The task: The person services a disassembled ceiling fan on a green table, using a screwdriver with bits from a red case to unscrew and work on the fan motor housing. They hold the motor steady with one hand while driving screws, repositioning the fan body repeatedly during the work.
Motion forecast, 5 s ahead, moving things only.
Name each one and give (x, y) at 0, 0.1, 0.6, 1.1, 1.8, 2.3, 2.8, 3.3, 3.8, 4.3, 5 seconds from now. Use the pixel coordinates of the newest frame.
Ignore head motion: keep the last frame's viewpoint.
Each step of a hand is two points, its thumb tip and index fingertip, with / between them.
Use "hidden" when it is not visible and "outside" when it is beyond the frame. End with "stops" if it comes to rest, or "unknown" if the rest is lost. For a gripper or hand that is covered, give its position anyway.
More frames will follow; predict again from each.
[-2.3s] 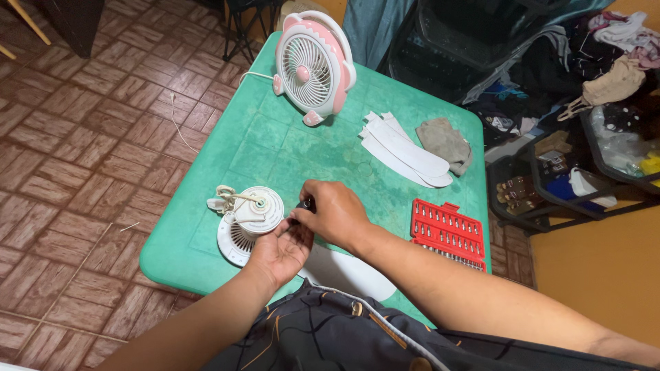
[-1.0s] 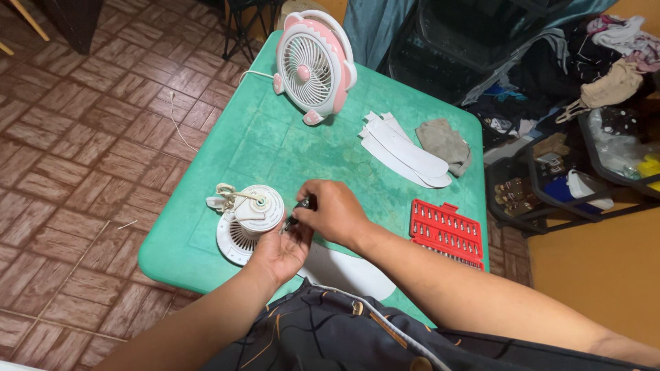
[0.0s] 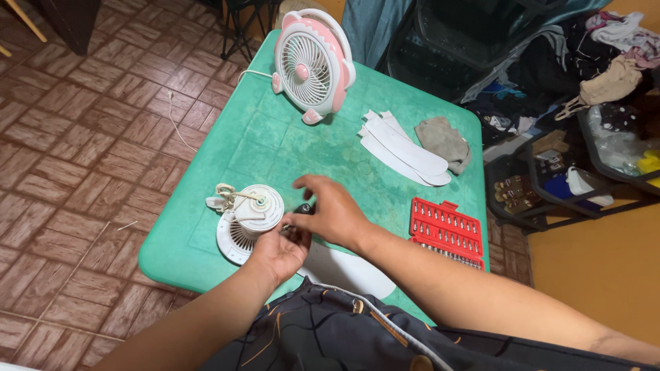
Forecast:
black-handled screwdriver: (301, 211) (305, 210) (305, 211) (303, 214) (342, 216) (406, 257) (442, 279) (477, 300) (390, 263) (317, 254) (310, 259)
left hand: (286, 210)/(296, 213) (280, 215)/(290, 217) (289, 226)/(300, 221) (289, 250)/(286, 248) (285, 235)/(282, 229) (295, 242)/(293, 242) (328, 252)/(316, 251) (385, 255)/(375, 253) (334, 283)/(339, 285) (296, 254)/(301, 254) (292, 254)/(296, 256)
right hand: (294, 219)/(300, 194) (293, 218)/(307, 200) (301, 218)/(307, 207) (314, 219)/(304, 206) (353, 221)/(346, 207) (412, 262)/(412, 249) (453, 283)/(452, 271) (489, 305)/(488, 295) (407, 267)/(404, 258) (331, 257)/(332, 248) (319, 262)/(321, 253)

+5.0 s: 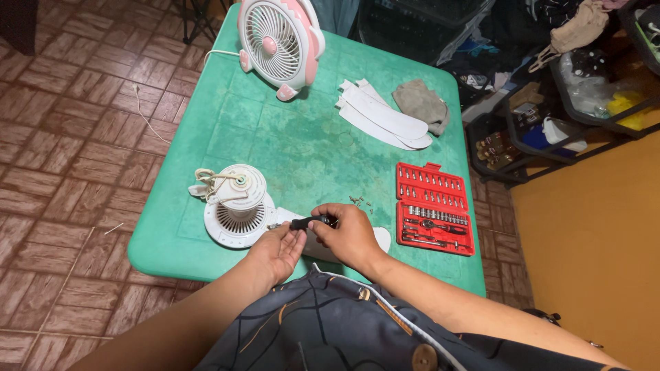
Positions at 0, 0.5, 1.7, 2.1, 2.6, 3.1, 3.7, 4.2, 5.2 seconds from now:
black-handled screwdriver: (303, 223) (295, 226) (276, 203) (275, 206) (277, 204) (274, 202) (276, 199) (279, 193) (284, 198)
left hand: (285, 224)/(290, 226) (280, 226)/(286, 227) (273, 229)/(281, 228) (267, 206)/(278, 215) (271, 208)/(280, 208) (265, 202)/(278, 207) (269, 199)/(285, 203) (269, 197)/(284, 201) (270, 201)/(286, 207)
right hand: (312, 224)/(313, 216) (303, 227)/(306, 218) (262, 210)/(281, 205) (266, 209)/(277, 202) (268, 216)/(287, 199) (271, 211)/(278, 195) (276, 204)/(273, 186) (275, 203)/(278, 184) (278, 205)/(286, 190)

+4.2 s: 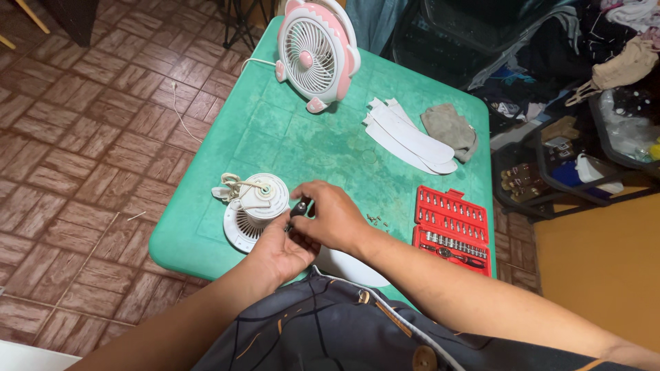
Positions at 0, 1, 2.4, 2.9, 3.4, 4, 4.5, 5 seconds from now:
black-handled screwdriver: (298, 211) (303, 217) (299, 222) stops
right hand: (294, 221)/(298, 201) (296, 223)/(306, 209) (297, 230)/(306, 215) (297, 229)/(297, 209) (295, 230)/(307, 215) (297, 230)/(304, 209) (297, 231)/(309, 216) (298, 232)/(298, 211)

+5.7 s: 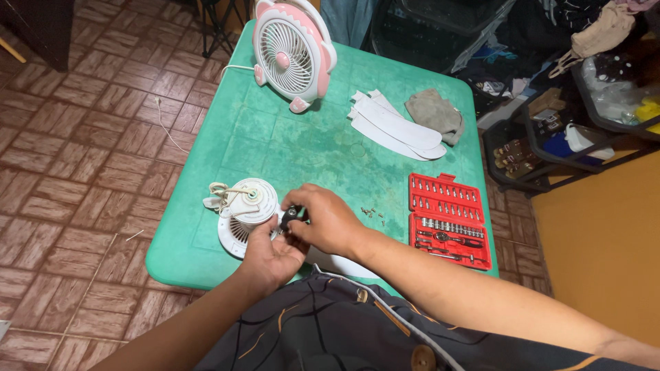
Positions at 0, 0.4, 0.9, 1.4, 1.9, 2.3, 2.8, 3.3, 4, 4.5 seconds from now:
black-handled screwdriver: (289, 217) (288, 220) (291, 222) (295, 222) (301, 218) (300, 217) (308, 221) (311, 222) (331, 211) (408, 215)
left hand: (278, 219)/(291, 221) (280, 222)/(290, 223) (283, 220)/(293, 220) (283, 226)/(291, 223) (286, 227)/(291, 223) (278, 244)/(285, 240) (283, 248)/(280, 245) (283, 243)/(283, 236) (289, 240)/(280, 234) (328, 237)/(326, 235)
right hand: (289, 225)/(288, 209) (287, 228)/(289, 210) (288, 232)/(294, 211) (288, 235)/(295, 210) (292, 227)/(299, 210) (307, 223)/(299, 211) (314, 224)/(308, 211) (316, 223)/(311, 211) (335, 212)/(335, 198) (423, 221)/(423, 217)

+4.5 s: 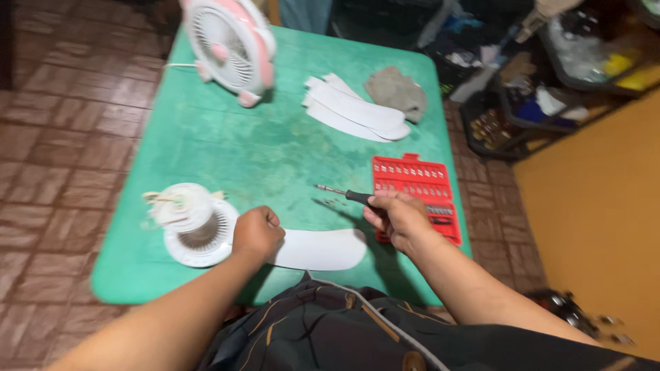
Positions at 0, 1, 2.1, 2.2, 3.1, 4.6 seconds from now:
black-handled screwdriver: (353, 196) (370, 250) (375, 256) stops
white ceiling fan motor housing: (193, 223) (193, 223) (193, 223) (193, 223) (193, 223) (208, 211)
white fan blade: (311, 249) (309, 252) (290, 180) (310, 177) (384, 109) (351, 119)
left hand: (274, 229)/(273, 227) (297, 263)/(303, 238) (320, 213)/(304, 211) (329, 209)/(310, 211) (313, 172)/(294, 140) (185, 225)/(199, 168)
right hand: (372, 200)/(372, 196) (382, 255)/(378, 258) (358, 233)/(357, 231) (350, 224)/(350, 218) (385, 113)/(384, 112) (318, 238)/(334, 237)

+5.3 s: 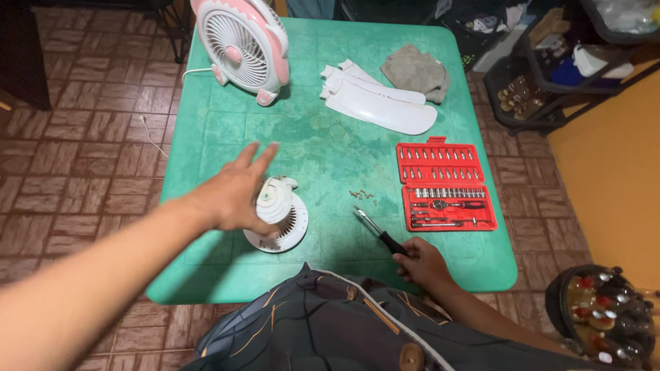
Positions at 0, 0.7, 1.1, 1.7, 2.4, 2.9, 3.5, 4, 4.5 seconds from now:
black-handled screwdriver: (384, 237) (337, 209) (333, 208) (322, 203) (309, 218) (311, 209) (315, 207) (313, 206) (308, 205)
white ceiling fan motor housing: (276, 214) (271, 209) stops
left hand: (268, 230)/(278, 149) (277, 224)/(250, 151) (269, 243)/(239, 214) (274, 238)/(249, 207) (278, 234)/(253, 203) (298, 239)/(291, 225) (304, 224)/(303, 215) (303, 224)/(305, 211) (300, 219)/(303, 209)
right hand: (395, 255)/(400, 250) (343, 210)/(345, 201) (332, 211)/(336, 201) (313, 209)/(316, 197) (298, 228)/(291, 217) (295, 219)/(291, 205) (291, 219)/(310, 203) (298, 221)/(296, 203) (295, 218)/(303, 202)

